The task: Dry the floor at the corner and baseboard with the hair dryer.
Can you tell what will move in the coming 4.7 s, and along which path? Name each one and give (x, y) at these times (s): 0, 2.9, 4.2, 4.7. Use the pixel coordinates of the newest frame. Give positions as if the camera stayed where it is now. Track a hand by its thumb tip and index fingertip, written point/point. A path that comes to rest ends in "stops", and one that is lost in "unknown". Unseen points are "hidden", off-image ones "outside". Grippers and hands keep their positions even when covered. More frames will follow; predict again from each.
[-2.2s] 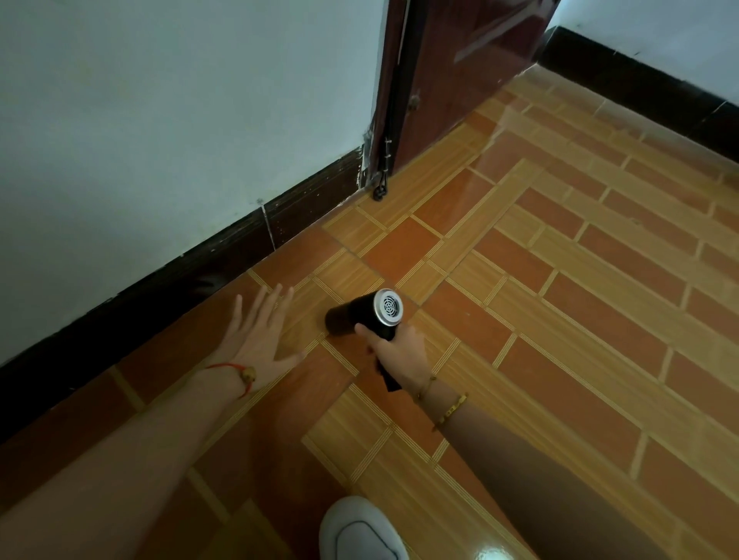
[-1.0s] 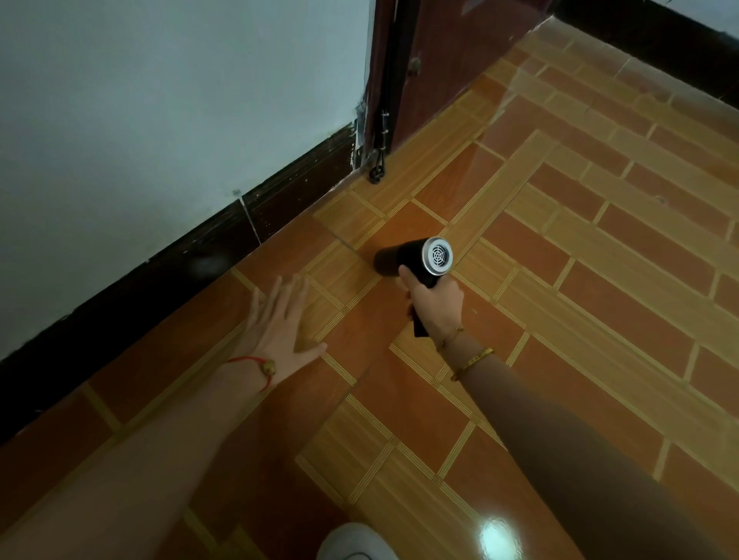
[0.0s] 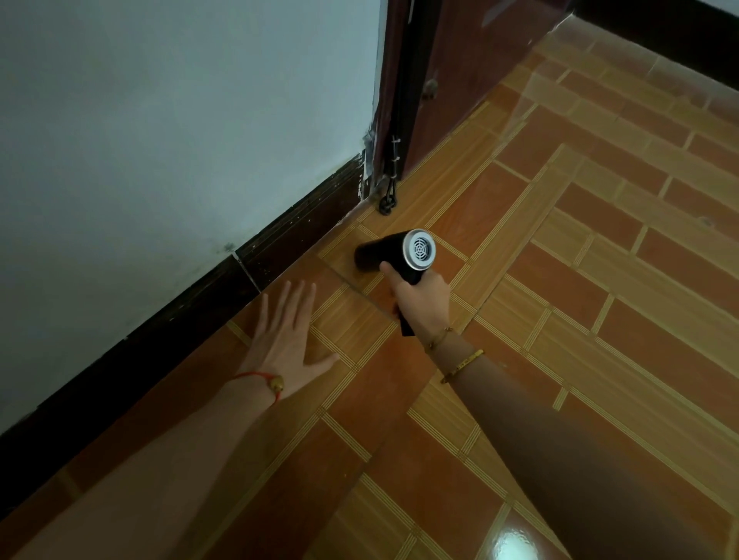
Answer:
black hair dryer with silver end cap: (400, 255) (449, 269) (363, 377) (411, 398)
left hand: (342, 350)/(307, 278) (344, 368)/(309, 293) unknown
right hand: (382, 264)/(394, 282) (427, 275)/(436, 291) (343, 394)/(360, 411) (384, 411)/(400, 432)

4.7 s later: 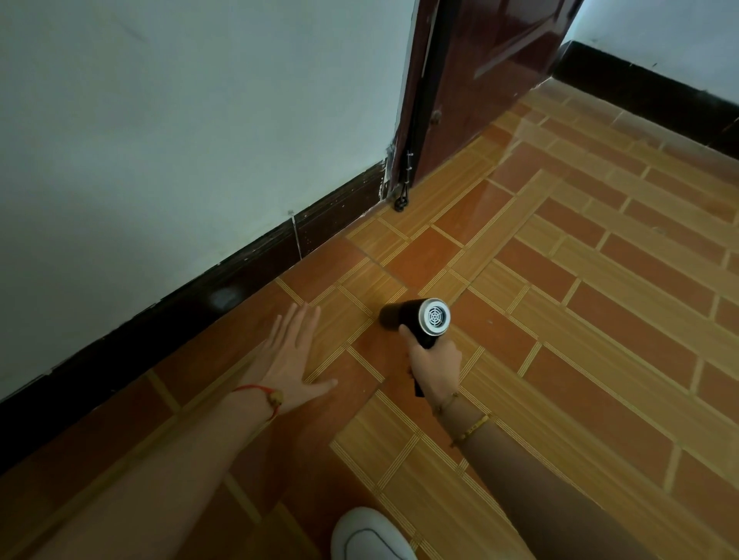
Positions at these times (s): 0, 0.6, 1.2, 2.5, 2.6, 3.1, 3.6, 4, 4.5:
black hair dryer with silver end cap: (418, 321) (401, 333) (366, 340) (318, 310) (296, 327) (260, 330) (201, 393) (176, 391) (100, 478)
left hand: (338, 380)/(314, 301) (329, 391)/(302, 311) (317, 391)/(285, 314) (253, 409)/(194, 345) (249, 413)/(188, 348) (209, 435)/(136, 375) (180, 460)/(98, 401) (139, 499)/(37, 453) outside
right hand: (398, 330)/(409, 347) (384, 343)/(395, 361) (355, 352)/(368, 367) (298, 326)/(315, 330) (278, 345)/(292, 344) (245, 349)/(259, 349) (195, 412)/(209, 404) (167, 419)/(175, 410) (95, 503)/(112, 486)

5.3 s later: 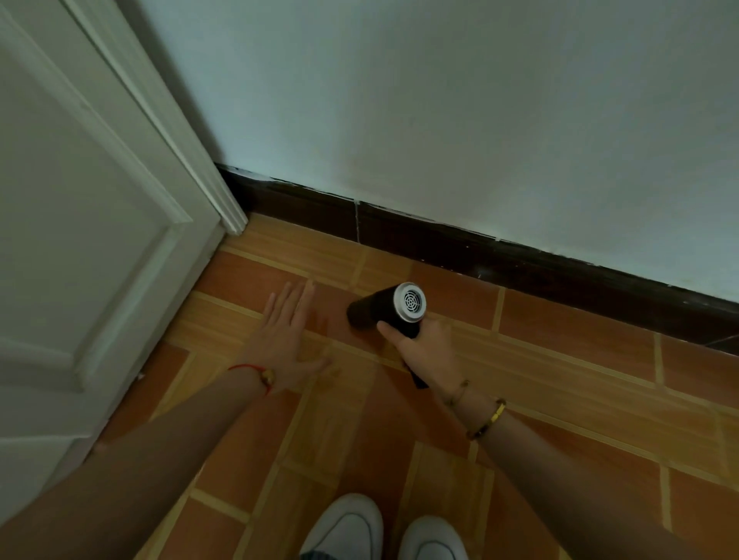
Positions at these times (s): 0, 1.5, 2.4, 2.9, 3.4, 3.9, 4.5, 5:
black hair dryer with silver end cap: (390, 312) (257, 242) (224, 257) (206, 293) (191, 315) (171, 348) (207, 330) (236, 319)
left hand: (338, 354)/(313, 280) (235, 377)/(188, 324) (240, 364)/(193, 311) (226, 374)/(169, 325) (211, 387)/(140, 341) (199, 415)/(121, 368) (207, 413)/(130, 364) (235, 390)/(174, 337)
right hand: (381, 325)/(390, 322) (249, 256)/(267, 268) (212, 271)/(227, 279) (194, 308)/(213, 310) (178, 333)/(188, 328) (158, 370)/(170, 372) (188, 352)/(204, 353) (221, 339)/(236, 336)

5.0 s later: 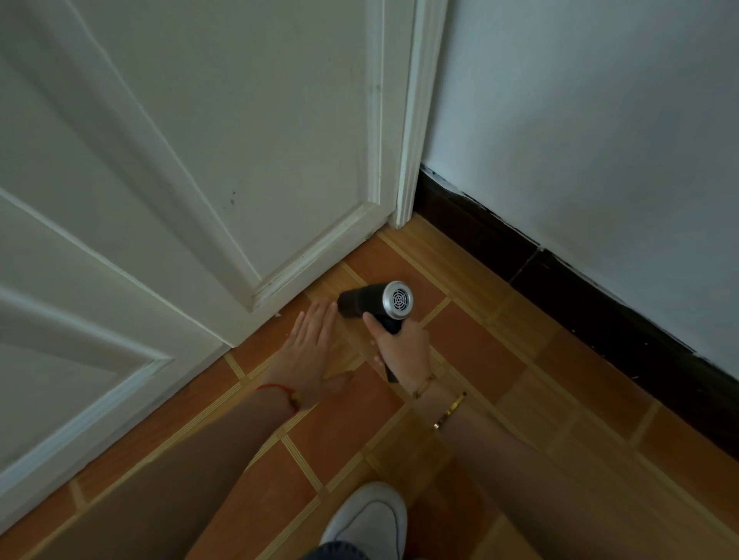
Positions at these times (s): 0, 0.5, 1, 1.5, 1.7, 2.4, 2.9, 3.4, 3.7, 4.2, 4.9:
black hair dryer with silver end cap: (380, 306) (437, 287) (451, 300) (445, 330) (424, 342) (481, 363) (556, 381) (545, 399) (599, 410) (651, 449) (710, 498)
left hand: (357, 370)/(331, 299) (383, 357)/(358, 292) (394, 359)/(371, 292) (403, 382)/(386, 301) (402, 394)/(387, 308) (433, 410)/(434, 317) (461, 423)/(475, 328) (489, 424)/(513, 333) (498, 425)/(523, 335) (546, 459)/(576, 361) (565, 483)/(605, 389)
right hand: (363, 318)/(371, 320) (419, 291)/(427, 301) (430, 307)/(437, 315) (431, 339)/(436, 348) (408, 354)/(414, 361) (466, 371)/(472, 384) (530, 384)/(535, 392) (530, 405)/(528, 422) (568, 409)/(576, 426) (624, 443)/(631, 465) (673, 486)/(678, 505)

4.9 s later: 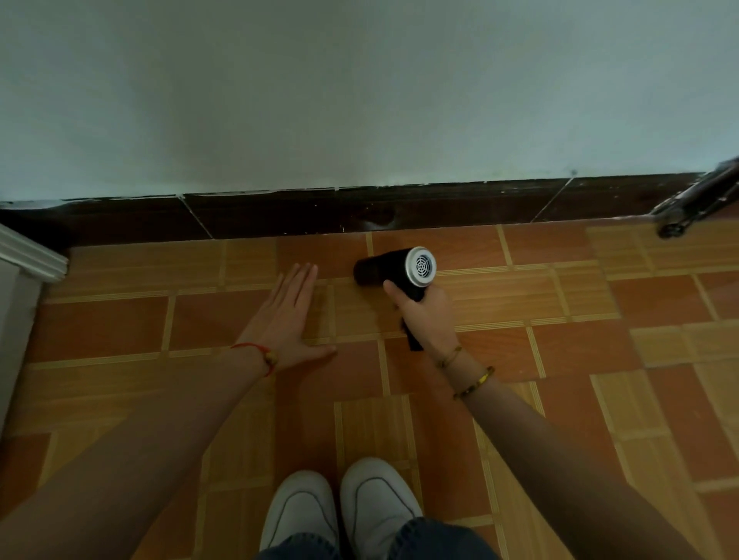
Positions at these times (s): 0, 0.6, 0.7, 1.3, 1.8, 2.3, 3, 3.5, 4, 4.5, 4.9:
black hair dryer with silver end cap: (401, 272) (430, 296) (451, 291) (503, 303) (506, 288) (499, 267) (509, 257) (511, 270) (545, 272) (562, 273) (599, 278)
left hand: (342, 347)/(311, 262) (382, 342)/(365, 263) (388, 343)/(372, 262) (428, 342)/(424, 270) (437, 346)/(427, 277) (439, 346)/(427, 278) (439, 344)/(427, 277) (439, 345)/(426, 278) (438, 345)/(427, 277) (454, 325)/(447, 263) (501, 305)/(504, 246)
right hand: (383, 285)/(394, 293) (416, 306)/(424, 313) (436, 300)/(443, 303) (485, 310)/(490, 330) (491, 295)/(497, 316) (482, 272)/(492, 288) (491, 261)/(501, 276) (496, 273)/(505, 287) (526, 274)/(534, 292) (544, 273)/(550, 293) (579, 275)/(583, 296)

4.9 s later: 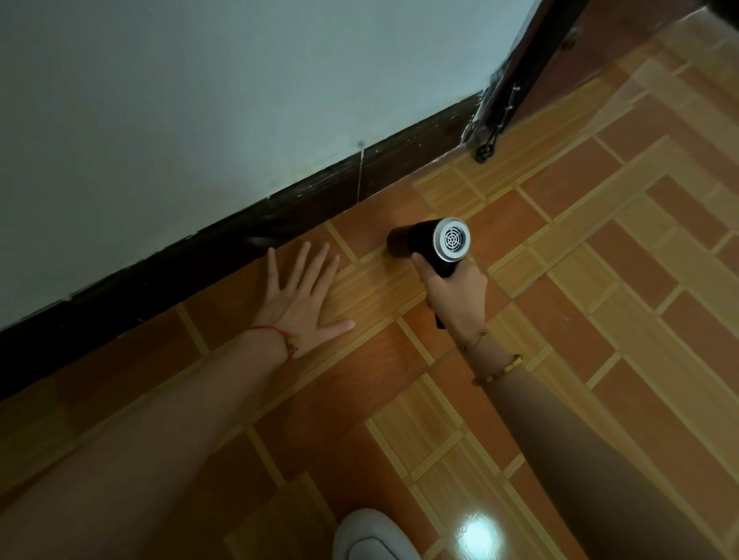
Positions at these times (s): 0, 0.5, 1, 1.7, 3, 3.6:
black hair dryer with silver end cap: (433, 246) (462, 227) (475, 213) (499, 209) (452, 288) (415, 311)
left hand: (356, 319)/(333, 251) (380, 307)/(367, 255) (379, 307)/(366, 257) (381, 308)/(367, 257) (352, 316)/(338, 255) (330, 332)/(313, 268)
right hand: (413, 253)/(429, 268) (443, 233)/(456, 247) (452, 217)/(464, 232) (473, 209)/(491, 220) (447, 285)/(453, 305) (414, 312)/(421, 329)

